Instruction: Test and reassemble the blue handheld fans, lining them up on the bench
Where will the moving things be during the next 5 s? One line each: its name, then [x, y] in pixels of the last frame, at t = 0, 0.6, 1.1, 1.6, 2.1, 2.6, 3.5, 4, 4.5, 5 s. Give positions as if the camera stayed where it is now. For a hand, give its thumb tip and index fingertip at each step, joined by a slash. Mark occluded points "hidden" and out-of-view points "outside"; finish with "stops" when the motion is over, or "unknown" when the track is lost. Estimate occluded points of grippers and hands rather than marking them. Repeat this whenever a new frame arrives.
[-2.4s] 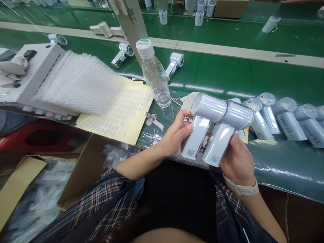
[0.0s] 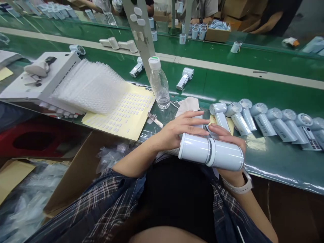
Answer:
light blue handheld fan: [195, 148] [199, 133] [166, 73] [192, 118] [188, 115] stops
light blue handheld fan: [226, 155] [228, 137] [231, 127] [233, 120] [216, 122] [208, 127] [220, 132] [217, 127] [217, 135] [188, 134]
bubble wrap pouch: hidden hidden hidden hidden hidden hidden hidden [91, 87] [155, 118] [157, 124]
left hand: [198, 138]/[210, 134] [202, 123]/[211, 120] [182, 110]/[179, 100] [186, 122]/[187, 116] [131, 106]/[131, 106] [126, 114]/[126, 117] [110, 93]/[104, 90] [65, 85]/[59, 86] [177, 132]/[177, 135] [171, 131]/[174, 127]
right hand: [207, 158]/[221, 139] [212, 141]/[223, 122] unknown

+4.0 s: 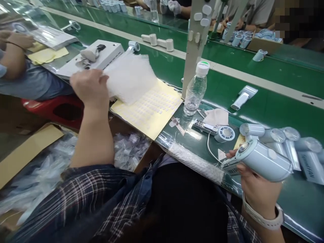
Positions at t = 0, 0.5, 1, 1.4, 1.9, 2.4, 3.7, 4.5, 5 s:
light blue handheld fan: [217, 132] [217, 132] [217, 132] [217, 132] [217, 132] [219, 128] [226, 148] [223, 144] [210, 143]
light blue handheld fan: [261, 159] [251, 165] [213, 151] [194, 144] [209, 144] [115, 152] hidden hidden hidden
bubble wrap pouch: [129, 80] [179, 123] [180, 130] [178, 135] [199, 109] [111, 136] hidden hidden hidden
left hand: [110, 74]/[105, 74] [198, 144]/[197, 146] [192, 142]/[196, 138] [187, 130]/[190, 125] [197, 148]/[211, 144] [91, 114]/[89, 102] [232, 142]/[227, 124] [194, 134]/[200, 118] [151, 126]/[152, 130]
right hand: [233, 161]/[240, 154] [245, 166]/[239, 158] [212, 164]/[212, 150] [197, 153]/[199, 143] [214, 143]/[202, 151] [205, 130]/[210, 123] [216, 170]/[221, 148] [211, 160]/[216, 148] [202, 157]/[209, 140]

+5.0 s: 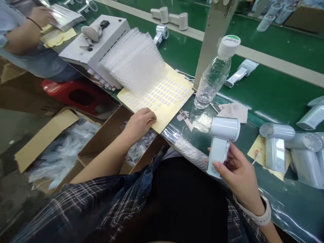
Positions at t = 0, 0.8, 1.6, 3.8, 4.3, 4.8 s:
light blue handheld fan: [222, 142] [229, 146] [228, 149] hidden hidden hidden
left hand: [157, 118]/[158, 121] [141, 83]/[143, 75] [137, 80]/[134, 87] unknown
right hand: [212, 158]/[221, 138] [221, 163]/[227, 143] [222, 162]/[225, 143] outside outside unknown

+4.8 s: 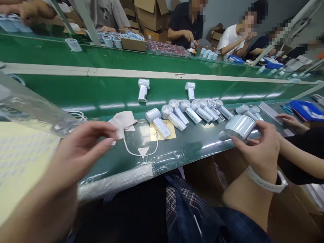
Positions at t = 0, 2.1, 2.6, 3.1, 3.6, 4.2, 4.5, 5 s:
light blue handheld fan: [240, 128] [80, 144] [73, 156] [107, 152] [112, 152] [158, 145] [154, 153] [159, 150]
light blue handheld fan: [190, 90] hidden hidden [120, 129] stops
light blue handheld fan: [143, 90] hidden hidden [113, 147] stops
left hand: [116, 140]/[121, 130] [100, 144]/[117, 127] [92, 159]/[111, 134] [132, 166]/[132, 132] [139, 167]/[133, 135] [109, 142]/[99, 128] [117, 142]/[111, 132] [120, 144]/[117, 134]

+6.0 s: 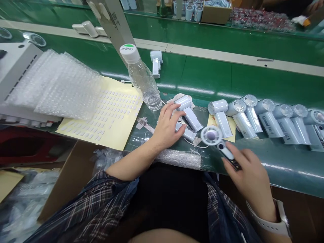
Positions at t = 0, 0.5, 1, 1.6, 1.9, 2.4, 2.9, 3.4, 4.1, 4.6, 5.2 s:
light blue handheld fan: [218, 142] [217, 138] [193, 138] [188, 135] [189, 136] [189, 136] [190, 133] [191, 135] [194, 136] [181, 140] [169, 142]
bubble wrap pouch: hidden hidden hidden hidden hidden hidden [65, 87] [71, 88] [108, 113] [148, 132] [145, 133]
left hand: [184, 124]/[185, 116] [205, 153]/[202, 113] [130, 120]/[132, 116] [122, 124]/[127, 120] [121, 121]/[125, 122] [178, 148]/[172, 148] [72, 101]/[63, 100] [64, 106]/[69, 101] [102, 118]/[106, 119] [166, 139]/[166, 132] [155, 133]/[155, 122]
right hand: [226, 158]/[226, 145] [217, 156]/[214, 144] [194, 160]/[196, 143] [184, 159]/[188, 140] [186, 159]/[190, 140] [187, 157]/[192, 139] [192, 152]/[192, 139] [191, 155]/[191, 140] [195, 153]/[198, 140] [187, 158]/[187, 144] [178, 155]/[176, 143]

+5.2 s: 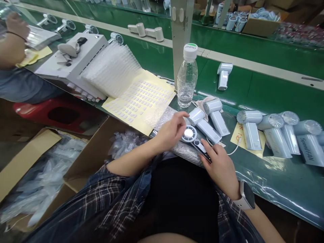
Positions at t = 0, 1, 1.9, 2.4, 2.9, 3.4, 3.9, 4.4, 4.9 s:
light blue handheld fan: [194, 138] [204, 134] hidden hidden hidden hidden hidden hidden hidden
light blue handheld fan: [216, 114] [216, 114] [216, 114] [217, 112] [244, 108] [222, 95] [222, 93] [220, 102] [215, 99]
light blue handheld fan: [224, 75] [224, 75] [224, 75] [248, 91] hidden [257, 71] [256, 79] [246, 95] [238, 86]
light blue handheld fan: [250, 127] [250, 127] [250, 127] [250, 127] [253, 129] [256, 131] [265, 120] stops
bubble wrap pouch: [170, 125] [186, 111] [129, 149] hidden hidden hidden hidden hidden hidden
white charging cable: hidden hidden [225, 153] [225, 153] [225, 153] [225, 153] [221, 154] [208, 147] [206, 147]
left hand: [186, 126]/[188, 116] [204, 154]/[215, 148] unknown
right hand: [201, 153]/[200, 141] [220, 145]/[218, 162] [232, 83]/[235, 85] [216, 120]/[223, 115] [230, 127]/[241, 113] [253, 143]/[263, 132] [236, 139]/[239, 144] [212, 145]/[211, 152] [217, 143]/[213, 150]

